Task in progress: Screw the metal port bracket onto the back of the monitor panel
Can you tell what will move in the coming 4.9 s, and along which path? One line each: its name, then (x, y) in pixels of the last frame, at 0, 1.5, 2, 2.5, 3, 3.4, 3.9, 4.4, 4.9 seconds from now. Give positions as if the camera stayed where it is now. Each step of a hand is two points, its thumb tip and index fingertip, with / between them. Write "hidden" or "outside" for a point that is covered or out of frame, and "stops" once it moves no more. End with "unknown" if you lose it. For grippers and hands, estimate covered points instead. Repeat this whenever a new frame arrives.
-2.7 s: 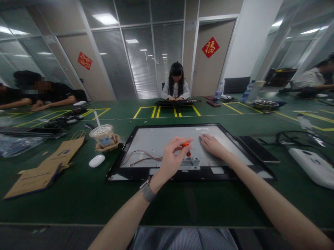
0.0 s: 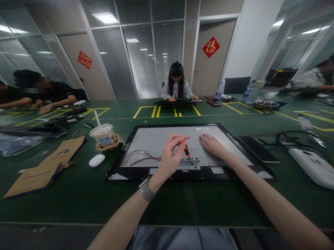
left hand: (185, 142)/(191, 138) (188, 145)/(192, 139) (182, 141)/(189, 136) (188, 145)/(192, 138) (186, 144)/(191, 135) (188, 145)/(193, 141) (190, 147)/(193, 142) (190, 146)/(192, 141) (183, 143)/(190, 135)

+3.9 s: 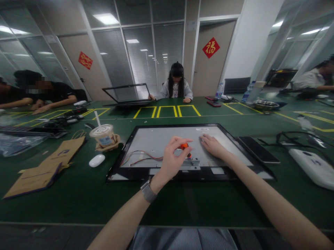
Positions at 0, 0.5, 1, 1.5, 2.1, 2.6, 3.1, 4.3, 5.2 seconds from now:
orange and black screwdriver: (188, 151) (188, 150) (187, 149) (188, 149) (188, 149) (188, 149) (177, 143) (184, 151) (175, 146)
left hand: (190, 147)/(193, 142) (190, 146)/(192, 141) (183, 144)/(190, 135) (185, 144)/(191, 138) (184, 144)/(191, 137) (188, 146)/(189, 136) (185, 143)/(181, 135) (191, 154)/(191, 144) (172, 137)/(176, 137)

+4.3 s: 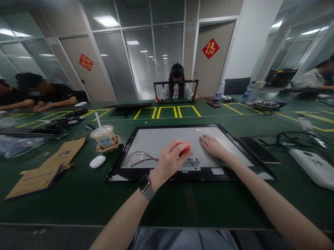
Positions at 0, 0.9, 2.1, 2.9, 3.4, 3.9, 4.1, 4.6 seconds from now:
orange and black screwdriver: (184, 151) (175, 146) (174, 147) stops
left hand: (191, 155)/(191, 145) (172, 138)/(176, 138) (171, 137)/(178, 136) (171, 135)/(179, 133) (178, 139)/(181, 138) (177, 139)/(179, 137) (173, 138)/(178, 137) (176, 139)/(178, 139)

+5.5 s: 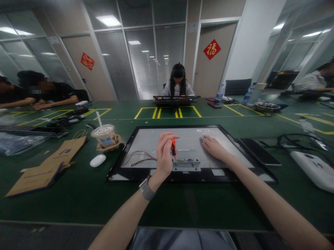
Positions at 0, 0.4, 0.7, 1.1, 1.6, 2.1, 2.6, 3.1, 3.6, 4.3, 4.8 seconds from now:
left hand: (170, 139)/(179, 140) (178, 140)/(180, 140) (168, 138)/(177, 141) (177, 139)/(178, 137) (173, 138)/(177, 133) (178, 139)/(173, 139) (174, 138)/(178, 143) (175, 139)/(180, 141) (174, 138)/(180, 138) stops

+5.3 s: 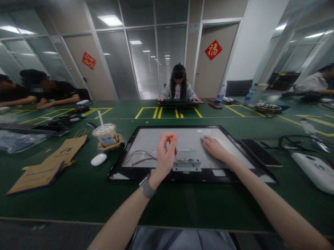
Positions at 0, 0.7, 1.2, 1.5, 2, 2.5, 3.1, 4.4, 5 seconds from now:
left hand: (174, 136)/(177, 139) (174, 136)/(177, 139) (170, 136)/(172, 139) (174, 136)/(174, 138) (176, 139)/(183, 136) (180, 140)/(180, 140) (178, 139)/(182, 139) (176, 139)/(181, 139) (175, 138)/(181, 136)

